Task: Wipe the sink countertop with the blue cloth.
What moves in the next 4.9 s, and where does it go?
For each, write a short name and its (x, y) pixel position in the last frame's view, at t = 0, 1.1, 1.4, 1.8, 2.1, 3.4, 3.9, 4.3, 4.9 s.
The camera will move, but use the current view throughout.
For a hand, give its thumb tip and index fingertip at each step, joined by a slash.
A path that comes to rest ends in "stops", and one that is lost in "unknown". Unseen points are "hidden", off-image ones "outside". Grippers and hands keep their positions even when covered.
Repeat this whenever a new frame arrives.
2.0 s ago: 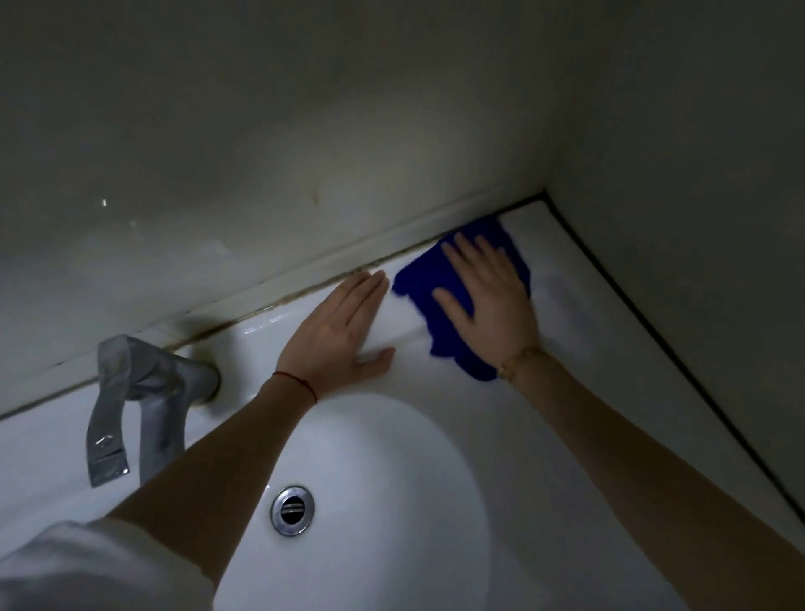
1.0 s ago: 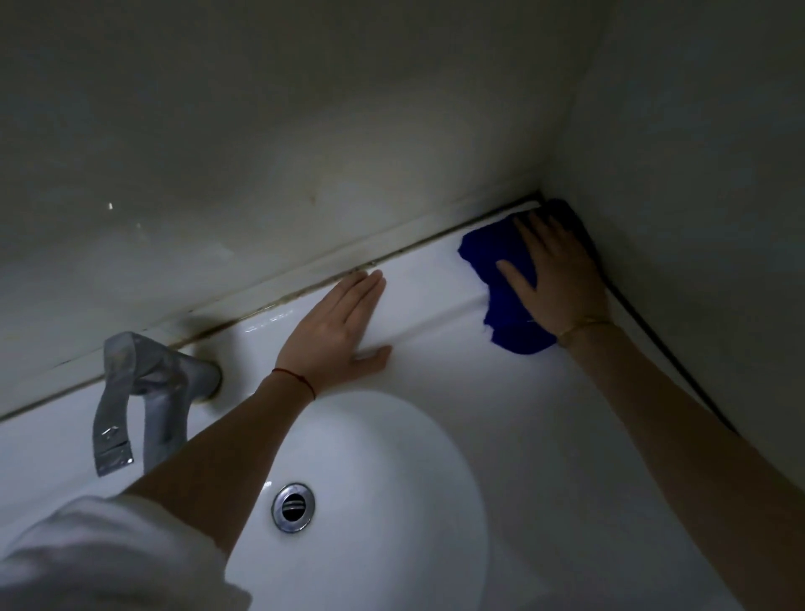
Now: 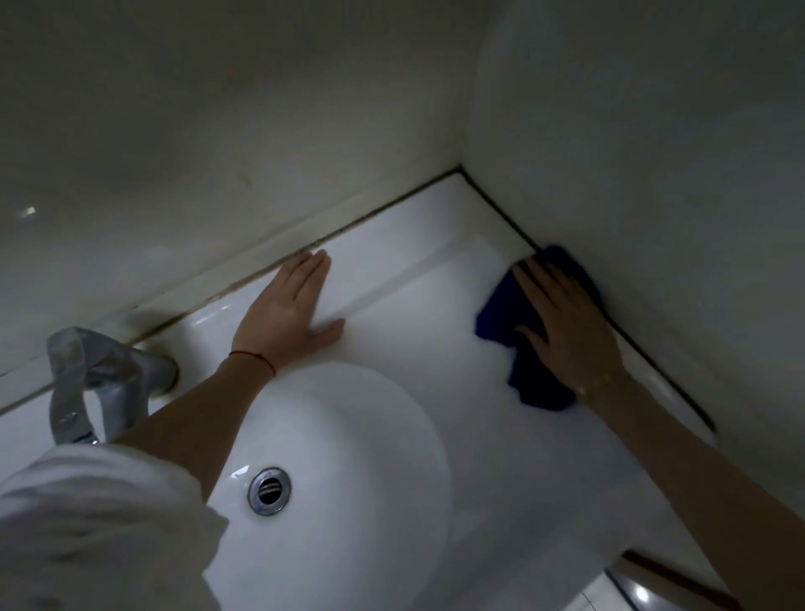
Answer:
blue cloth: (538, 324) (527, 311) (475, 247) (426, 243) (385, 264) (442, 236) (447, 233) (445, 307) (457, 357)
right hand: (519, 325)/(525, 271) (507, 309)/(513, 259) (458, 238)/(457, 203) (400, 230)/(413, 194) (365, 260)/(365, 224) (418, 223)/(431, 188) (427, 220)/(441, 185) (426, 303)/(436, 255) (438, 354)/(445, 310)

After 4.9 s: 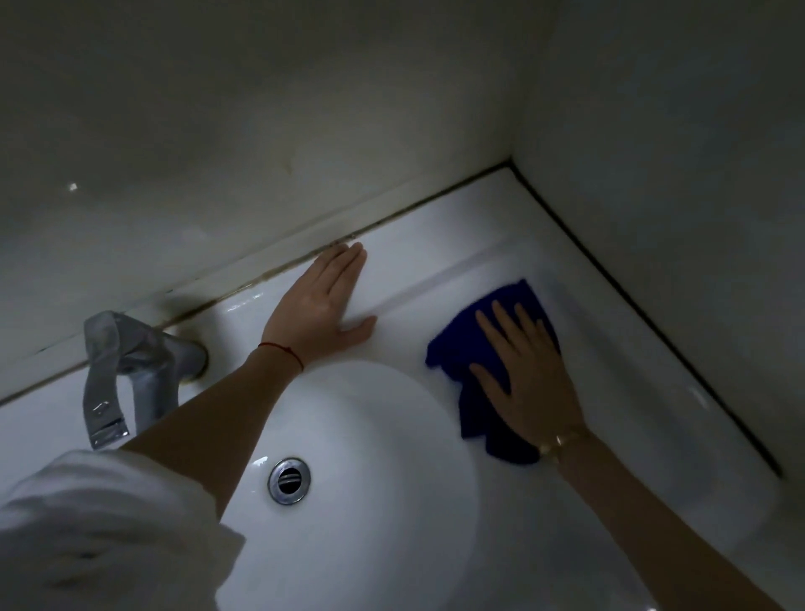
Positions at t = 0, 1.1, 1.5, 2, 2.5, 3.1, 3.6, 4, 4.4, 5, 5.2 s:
blue cloth: (494, 368) (515, 455) (636, 474) outside (719, 556) (674, 551) outside outside (625, 579) (670, 549) (624, 585)
left hand: (370, 314)/(354, 252) (374, 319)/(356, 262) (500, 426)/(505, 373) (539, 469)/(529, 411) (544, 474)/(529, 411) (544, 467)/(546, 412) (543, 469)/(542, 412) (516, 451)/(521, 392) (516, 451)/(522, 392) (564, 442)/(566, 386) (565, 443)/(567, 386)
right hand: (474, 363)/(485, 316) (499, 456)/(484, 407) (663, 465)/(657, 414) outside (733, 529)/(788, 515) (680, 502)/(726, 529) (578, 573)/(647, 597) (573, 584)/(621, 601) (630, 535)/(675, 566) (676, 504)/(730, 538) (621, 539)/(693, 572)

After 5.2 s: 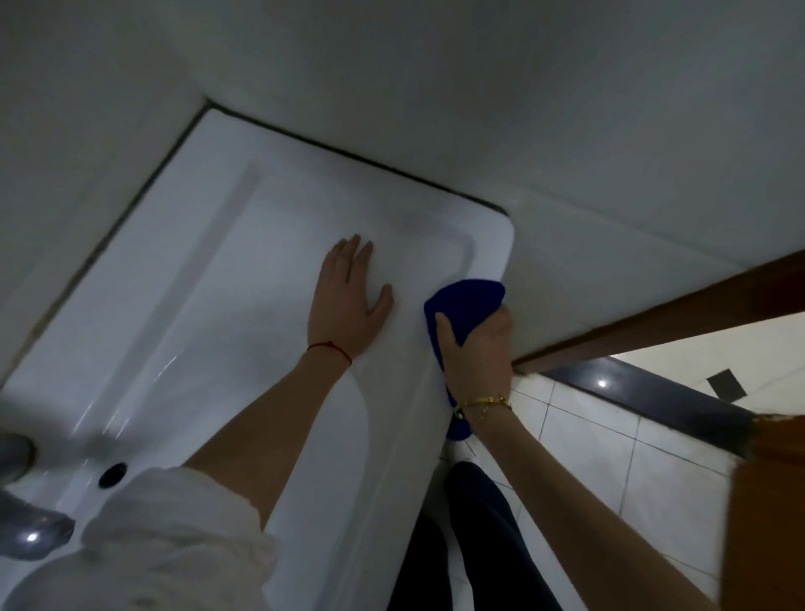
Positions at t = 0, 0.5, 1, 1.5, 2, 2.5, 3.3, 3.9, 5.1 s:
blue cloth: (463, 340) (466, 331) (470, 315) (468, 325) (465, 336) (444, 386) (380, 568) outside outside
left hand: (384, 284)/(363, 244) (385, 284)/(364, 245) (386, 283)/(363, 245) (385, 284)/(364, 244) (381, 291)/(364, 253) (344, 397)/(337, 354) outside outside outside
right hand: (440, 313)/(496, 301) (443, 304)/(495, 296) (450, 287)/(500, 280) (446, 298)/(499, 287) (441, 311)/(489, 304) (413, 363)/(473, 353) (341, 558)/(428, 514) outside outside

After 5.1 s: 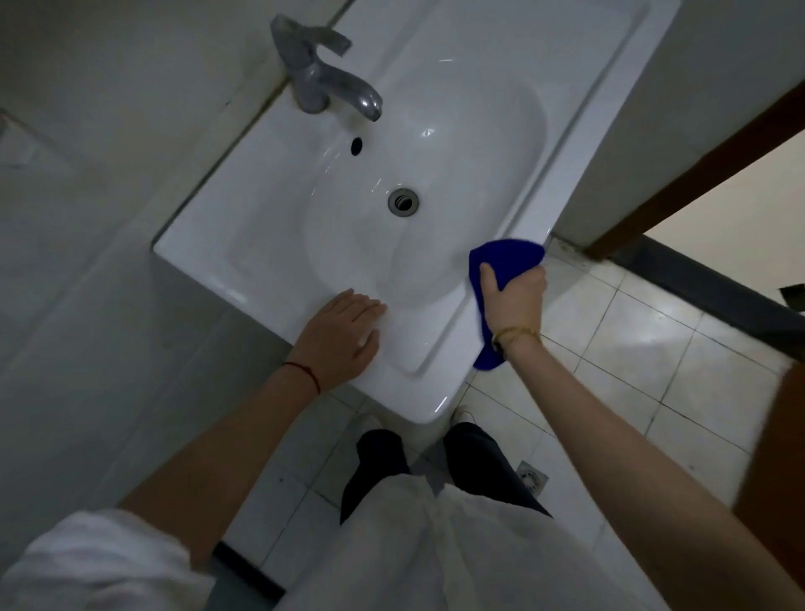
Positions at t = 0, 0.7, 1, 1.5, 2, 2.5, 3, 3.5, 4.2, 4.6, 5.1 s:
blue cloth: (503, 287) (434, 381) (475, 319) (470, 326) (468, 329) (487, 310) (567, 187) (327, 182) (272, 175) (281, 162) (289, 152)
left hand: (373, 330)/(376, 309) (353, 333)/(364, 313) (352, 337)/(364, 312) (351, 337)/(363, 313) (352, 337)/(365, 312) (358, 327)/(367, 308) (333, 305)/(311, 288) (274, 276)/(227, 267) (275, 284)/(217, 292) stops
right hand: (485, 264)/(529, 264) (417, 371)/(464, 370) (460, 295)/(507, 306) (455, 301)/(504, 314) (456, 302)/(499, 319) (471, 278)/(516, 290) (537, 179)/(573, 151) (311, 180)/(307, 149) (260, 210)/(230, 181) (263, 189)/(240, 165) (266, 174)/(248, 153)

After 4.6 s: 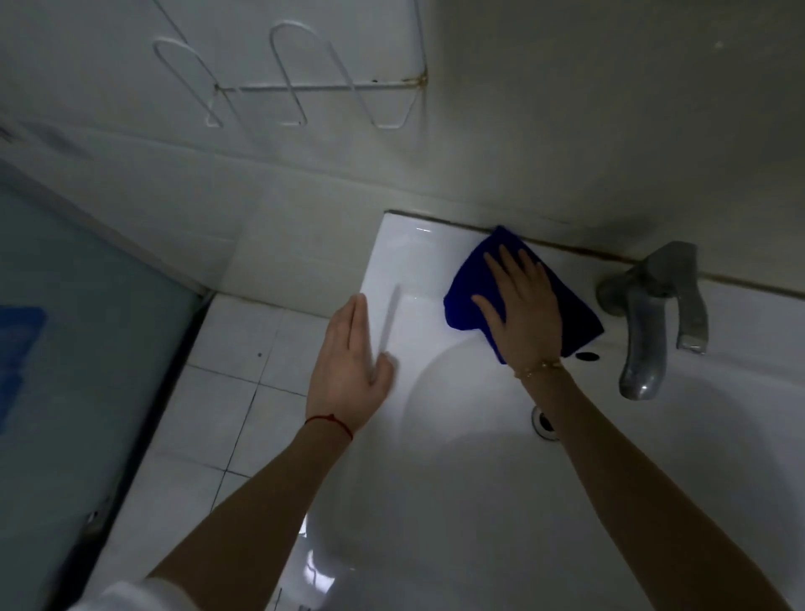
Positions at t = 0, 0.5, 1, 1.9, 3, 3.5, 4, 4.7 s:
blue cloth: (518, 299) (534, 303) (541, 304) (453, 290) (405, 513) (440, 547) (396, 318) (430, 287)
left hand: (384, 350)/(356, 297) (384, 349)/(354, 296) (384, 351)/(355, 296) (384, 350)/(354, 300) (333, 450)/(327, 403) (337, 447)/(328, 399) (365, 407)/(326, 358) (364, 407)/(335, 358)
right hand: (481, 294)/(497, 260) (498, 290)/(514, 262) (506, 291)/(525, 264) (416, 284)/(424, 250) (383, 543)/(362, 502) (442, 520)/(423, 507) (367, 306)/(367, 275) (406, 270)/(419, 238)

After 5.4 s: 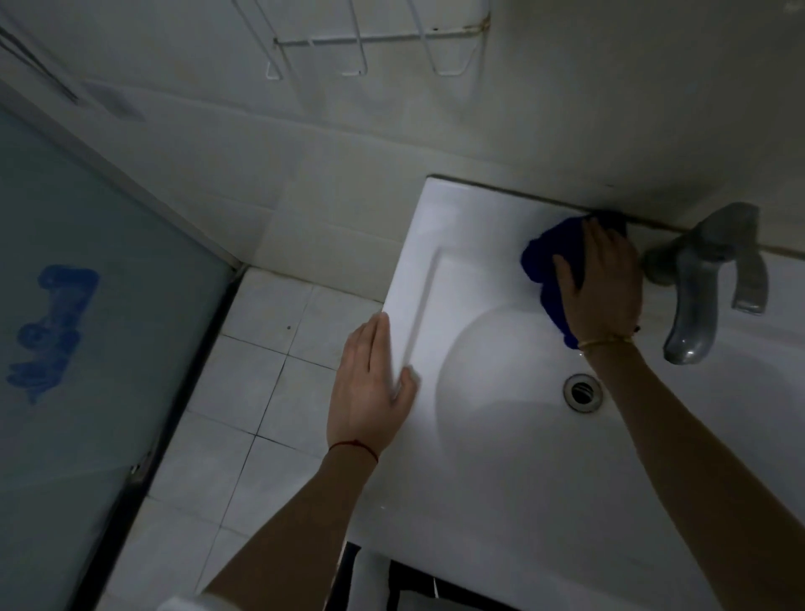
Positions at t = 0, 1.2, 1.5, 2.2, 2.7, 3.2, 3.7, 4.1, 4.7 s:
blue cloth: (580, 275) (566, 266) (466, 244) (455, 256) (433, 308) (422, 356) (430, 525) (499, 602) outside
left hand: (404, 367)/(377, 319) (405, 365)/(378, 318) (405, 365)/(378, 318) (404, 365)/(375, 317) (391, 415)/(361, 365) (367, 459)/(349, 403) (347, 481)/(358, 427) (361, 511)/(380, 481) (364, 502)/(381, 483)
right hand: (558, 256)/(589, 228) (518, 243)/(546, 211) (419, 237)/(424, 200) (405, 247)/(405, 220) (383, 307)/(380, 280) (395, 345)/(406, 301) (384, 521)/(388, 484) (437, 590)/(464, 534) (466, 606)/(502, 548)

